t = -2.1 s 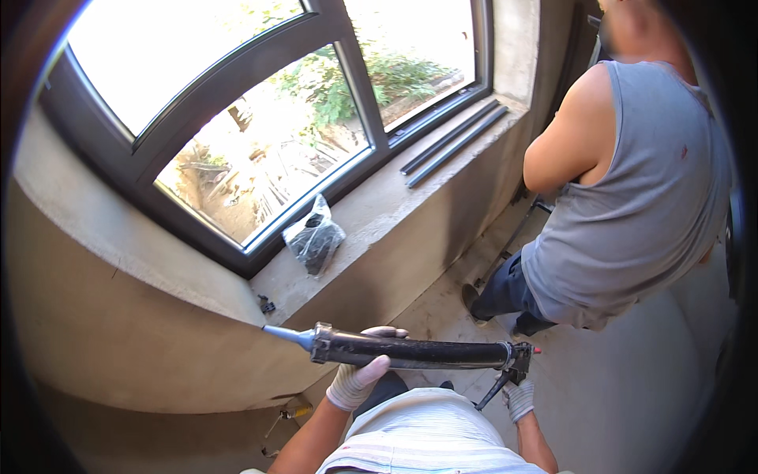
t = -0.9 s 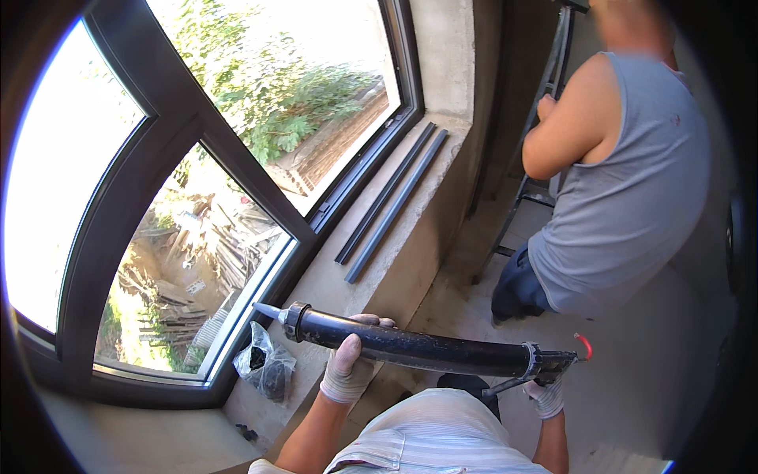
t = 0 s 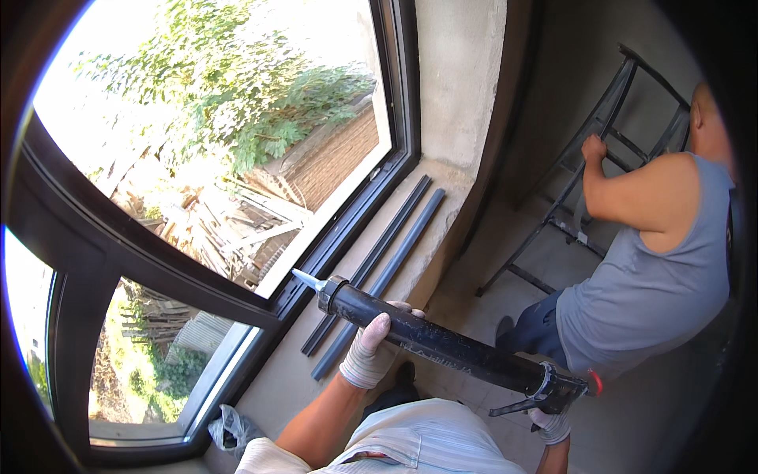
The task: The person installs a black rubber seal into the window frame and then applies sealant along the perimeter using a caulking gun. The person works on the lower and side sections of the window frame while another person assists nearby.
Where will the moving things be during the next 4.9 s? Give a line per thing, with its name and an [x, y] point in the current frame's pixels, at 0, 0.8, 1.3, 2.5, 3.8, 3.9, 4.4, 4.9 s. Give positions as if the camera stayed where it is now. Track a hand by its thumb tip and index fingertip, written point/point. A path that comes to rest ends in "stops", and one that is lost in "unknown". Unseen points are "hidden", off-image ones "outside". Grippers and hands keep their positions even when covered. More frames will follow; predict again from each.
black caulking gun with blue nozzle: [441, 346] [496, 232] [516, 59] outside outside outside outside outside
left hand: [384, 318]/[408, 307] [447, 166]/[465, 177] outside/[477, 15] outside outside stops
right hand: [527, 412]/[538, 387] [552, 339]/[548, 321] [586, 213]/[577, 188] [585, 94]/[573, 72] [574, 84]/[571, 65] [575, 85]/[571, 65] [585, 78]/[583, 60] [596, 63]/[588, 58]

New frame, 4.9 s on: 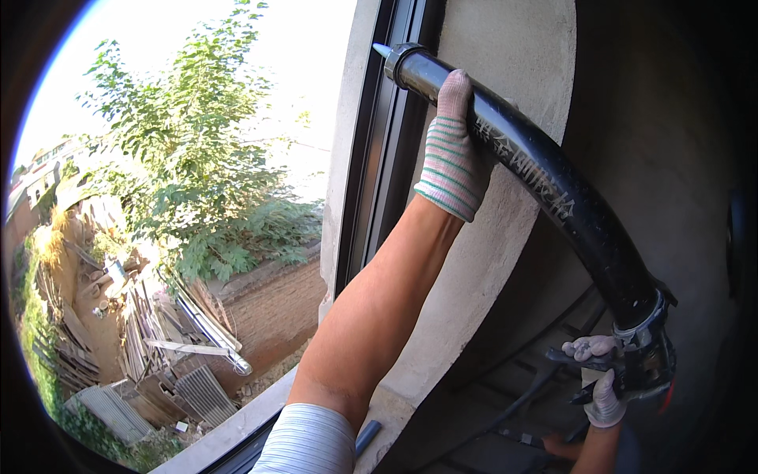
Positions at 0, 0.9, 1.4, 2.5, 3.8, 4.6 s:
black caulking gun with blue nozzle: [550, 174] [553, 173] [550, 177] [533, 205] [505, 246] [488, 275]
left hand: [459, 76]/[485, 99] [464, 78]/[484, 100] [463, 82]/[480, 105] [459, 122]/[471, 133] [453, 172]/[464, 191] [451, 209]/[463, 225]
right hand: [607, 377]/[596, 350] [613, 372]/[597, 358] [610, 370]/[598, 360] [592, 381]/[582, 376] [571, 399]/[561, 400] [562, 410]/[548, 420]

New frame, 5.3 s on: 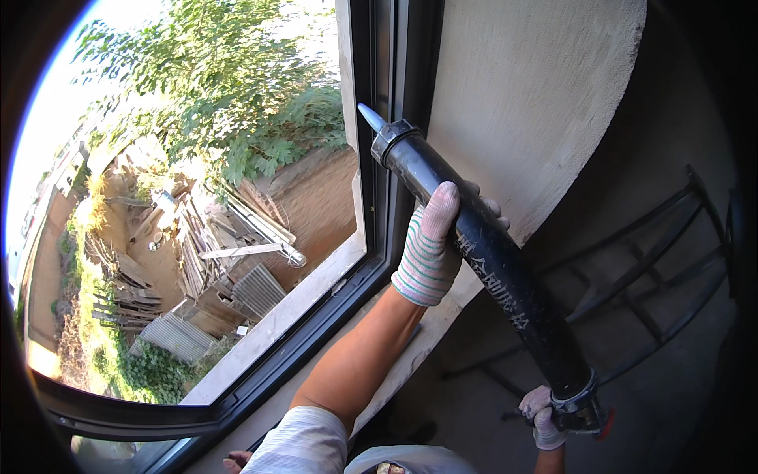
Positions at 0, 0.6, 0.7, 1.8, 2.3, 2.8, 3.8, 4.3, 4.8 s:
black caulking gun with blue nozzle: [495, 260] [468, 292] [467, 296] [454, 327] [452, 337] [450, 342] [451, 331] stops
left hand: [447, 181]/[474, 190] [430, 233]/[460, 232] [430, 240]/[459, 238] [420, 279]/[442, 275] [416, 289]/[436, 287] [413, 293]/[431, 293] [413, 286]/[431, 296] [418, 286]/[429, 300] [422, 286]/[430, 298]
right hand: [542, 411]/[534, 411] [516, 415]/[512, 418] [516, 415]/[511, 417] [502, 426]/[504, 426] [498, 430]/[504, 433] [496, 433]/[501, 440] [505, 430]/[492, 433] [512, 431]/[499, 434] [513, 433]/[502, 436]

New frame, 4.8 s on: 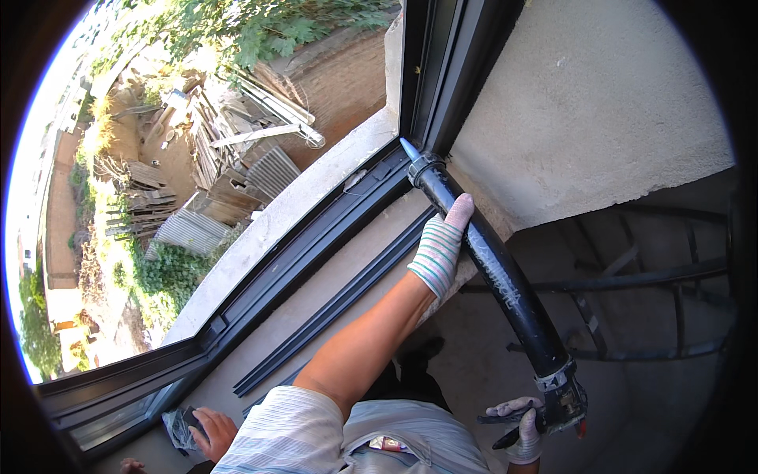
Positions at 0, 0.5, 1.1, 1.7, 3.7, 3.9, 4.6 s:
black caulking gun with blue nozzle: [497, 267] [496, 266] [497, 265] [494, 267] [470, 296] [468, 300] [441, 322]
left hand: [467, 195]/[473, 212] [466, 193]/[472, 209] [466, 195]/[470, 212] [467, 198]/[468, 216] [432, 225]/[435, 240] [428, 226]/[431, 239] [405, 246]/[412, 261]
right hand: [531, 413]/[517, 407] [533, 412]/[518, 407] [536, 406]/[520, 407] [535, 401]/[515, 408] [517, 410]/[497, 421] [513, 410]/[492, 421] [484, 429]/[466, 438]

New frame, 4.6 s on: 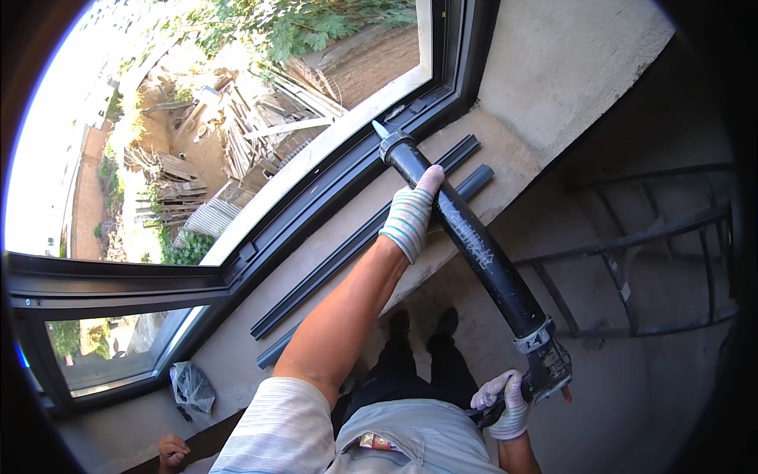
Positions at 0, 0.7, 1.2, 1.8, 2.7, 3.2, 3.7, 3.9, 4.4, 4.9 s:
black caulking gun with blue nozzle: [474, 242] [436, 273] [415, 293] [382, 314] [339, 343] [326, 351] [324, 352] [320, 354] [313, 361] [313, 359]
left hand: [437, 166]/[443, 186] [401, 199]/[409, 218] [376, 221]/[385, 238] [344, 246]/[355, 260] [302, 286]/[315, 298] [291, 295]/[307, 306] [288, 301]/[303, 311] [283, 304]/[299, 312] [270, 314]/[289, 318] [262, 314]/[284, 320]
right hand: [520, 377]/[499, 390] [487, 403]/[468, 414] [469, 414]/[453, 429] [446, 428]/[431, 440] [402, 453]/[391, 461] [381, 464]/[374, 449] [381, 465]/[377, 455] [380, 465]/[375, 456] [379, 465]/[375, 458] [428, 472]/[414, 447]

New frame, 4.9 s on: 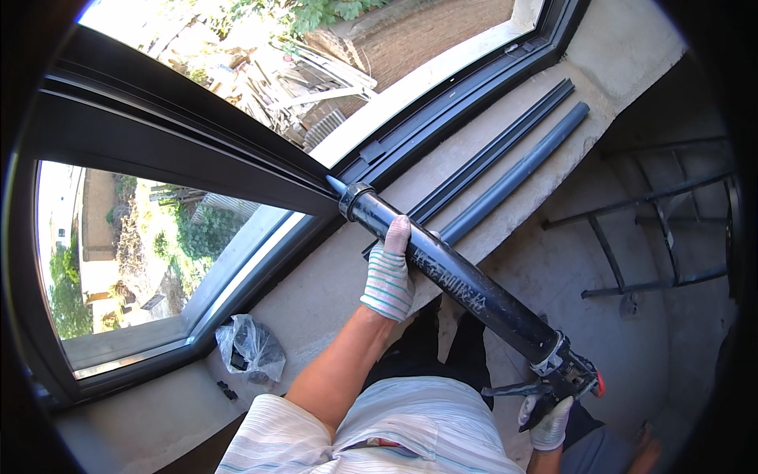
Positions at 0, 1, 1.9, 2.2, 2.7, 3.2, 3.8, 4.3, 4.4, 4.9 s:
black caulking gun with blue nozzle: [456, 277] [458, 278] [489, 268] [499, 271] [519, 273] [547, 265] [562, 260] [620, 76] hidden hidden
left hand: [404, 216]/[418, 232] [398, 239]/[417, 218] [462, 241]/[475, 225] [479, 239]/[486, 241] [524, 307]/[502, 243] [579, 329]/[559, 287] [630, 313]/[600, 242] unknown
right hand: [574, 397]/[544, 381] [541, 395]/[544, 383] [562, 378]/[553, 366] [559, 379]/[545, 370] [565, 385]/[542, 380] [573, 361]/[557, 355] [580, 382]/[582, 351] [596, 417]/[607, 361] [619, 426]/[622, 365] [694, 371]/[693, 278]

